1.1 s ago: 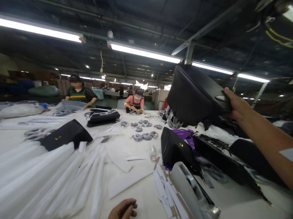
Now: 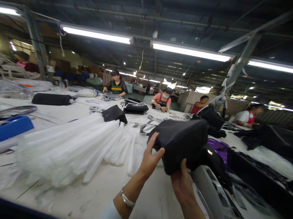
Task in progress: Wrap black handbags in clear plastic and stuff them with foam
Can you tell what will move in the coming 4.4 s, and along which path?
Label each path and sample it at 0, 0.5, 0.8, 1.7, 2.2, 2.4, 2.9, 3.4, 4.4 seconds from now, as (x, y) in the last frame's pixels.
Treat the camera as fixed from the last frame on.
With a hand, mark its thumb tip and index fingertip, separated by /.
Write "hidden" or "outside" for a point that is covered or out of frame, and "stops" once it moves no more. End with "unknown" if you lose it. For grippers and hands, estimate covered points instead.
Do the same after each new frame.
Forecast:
black handbag with gold clasp: (179, 144) (168, 166) (163, 168) (161, 179) (159, 187) (163, 184) (159, 183) (157, 180) (162, 186)
translucent wrapping strip: hidden hidden hidden hidden hidden hidden hidden (128, 145) (149, 157)
left hand: (164, 148)/(158, 135) (150, 177)/(142, 155) (139, 171)/(131, 154) (135, 171)/(134, 160) (136, 163)/(131, 160) (140, 169)/(143, 160) (149, 184)/(150, 168) (149, 184)/(150, 167) (145, 171)/(142, 167)
right hand: (183, 159)/(174, 151) (196, 175)/(198, 163) (192, 174)/(194, 161) (188, 198)/(188, 185) (182, 183)/(183, 179) unknown

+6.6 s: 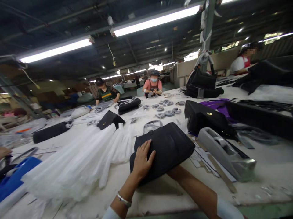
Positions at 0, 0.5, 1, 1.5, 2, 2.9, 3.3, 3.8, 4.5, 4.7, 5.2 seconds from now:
black handbag with gold clasp: (163, 151) (140, 144) (166, 177) (169, 177) (166, 179) (166, 182) (167, 188) stops
translucent wrapping strip: hidden (100, 105) hidden hidden hidden (84, 166) (146, 178) (150, 178) (151, 179) (150, 180) (159, 175)
left hand: (154, 152)/(151, 140) (157, 147)/(157, 141) (168, 188)/(175, 186) (122, 182)/(122, 179) (111, 178)/(112, 178) (106, 169)/(107, 163) (167, 175)/(170, 166) (170, 180)/(177, 171) (171, 180)/(177, 172) (173, 181)/(178, 171) (172, 181)/(175, 170)

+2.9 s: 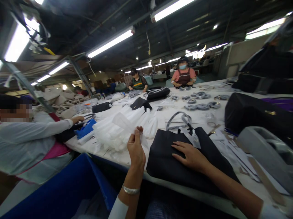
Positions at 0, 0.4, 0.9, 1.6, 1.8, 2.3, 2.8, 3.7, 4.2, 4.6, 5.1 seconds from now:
translucent wrapping strip: (126, 124) (167, 150) (170, 153) (171, 153) (170, 153) (179, 152) (173, 150) (190, 155) (185, 154) (189, 152) (175, 154)
left hand: (139, 130)/(140, 128) (187, 155)/(193, 149) (190, 161)/(199, 156) (191, 161)/(200, 157) (193, 162)/(200, 157) (191, 161)/(197, 154) (160, 141)/(162, 132) (181, 159)/(181, 150) (171, 150)/(169, 148) (188, 144)/(185, 133) (220, 178)/(217, 143)
right hand: (174, 155)/(171, 146) (203, 152)/(197, 149) (228, 156)/(231, 158) (233, 156)/(233, 148) (231, 146)/(227, 141) (191, 155)/(184, 146) (177, 163)/(172, 151) (154, 175)/(149, 166) (187, 169)/(180, 156) (172, 176)/(168, 158) (173, 176)/(172, 159)

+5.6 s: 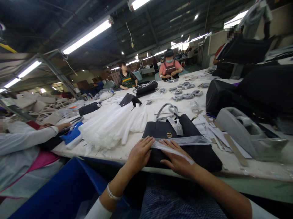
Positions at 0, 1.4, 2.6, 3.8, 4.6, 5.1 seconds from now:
translucent wrapping strip: (174, 144) (177, 141) (180, 142) (166, 140) stops
left hand: (149, 150)/(156, 140) (174, 138)/(174, 137) (182, 141)/(181, 140) (179, 140)/(181, 141) (184, 147)/(188, 146) (189, 159)/(189, 146)
right hand: (162, 161)/(157, 145) (162, 161)/(158, 147) (186, 157)/(181, 148) (192, 152)/(190, 136) (193, 154)/(186, 141) (197, 152)/(190, 142)

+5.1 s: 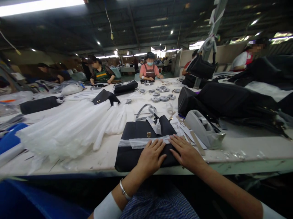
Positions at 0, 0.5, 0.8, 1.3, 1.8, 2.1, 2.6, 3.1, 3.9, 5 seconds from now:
right hand: (173, 150)/(167, 141) (214, 124)/(213, 128) (210, 120)/(209, 124) (243, 130)/(236, 131) (230, 154)/(226, 154) (245, 155)/(241, 155) (188, 143)/(189, 144) (165, 138)/(172, 139) (169, 138)/(176, 139) (212, 126)/(213, 124)

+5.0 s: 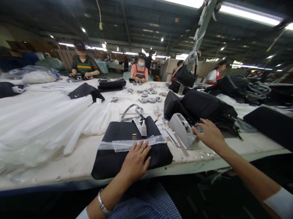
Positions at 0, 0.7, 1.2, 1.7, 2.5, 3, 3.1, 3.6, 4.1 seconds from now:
black handbag with gold clasp: (131, 147) (131, 147) (131, 147) (131, 147) (131, 147) (135, 144) (136, 146) (140, 147) (136, 144)
translucent wrapping strip: (130, 145) (130, 145) (131, 144) (129, 144) (130, 144) (136, 141) stops
left hand: (150, 158)/(152, 148) (150, 157)/(152, 147) (151, 158)/(152, 148) (150, 158)/(151, 147) (151, 158)/(153, 148) (143, 134)/(145, 129) (141, 127)/(142, 122) (137, 124)/(139, 124) (129, 123)/(130, 116)
right hand: (193, 128)/(193, 127) (208, 139)/(205, 139) (195, 150)/(196, 148) (151, 142)/(154, 143) (162, 139)/(159, 131) (160, 147)/(156, 136) (159, 149)/(156, 137) (148, 122)/(141, 122) (138, 116)/(137, 115)

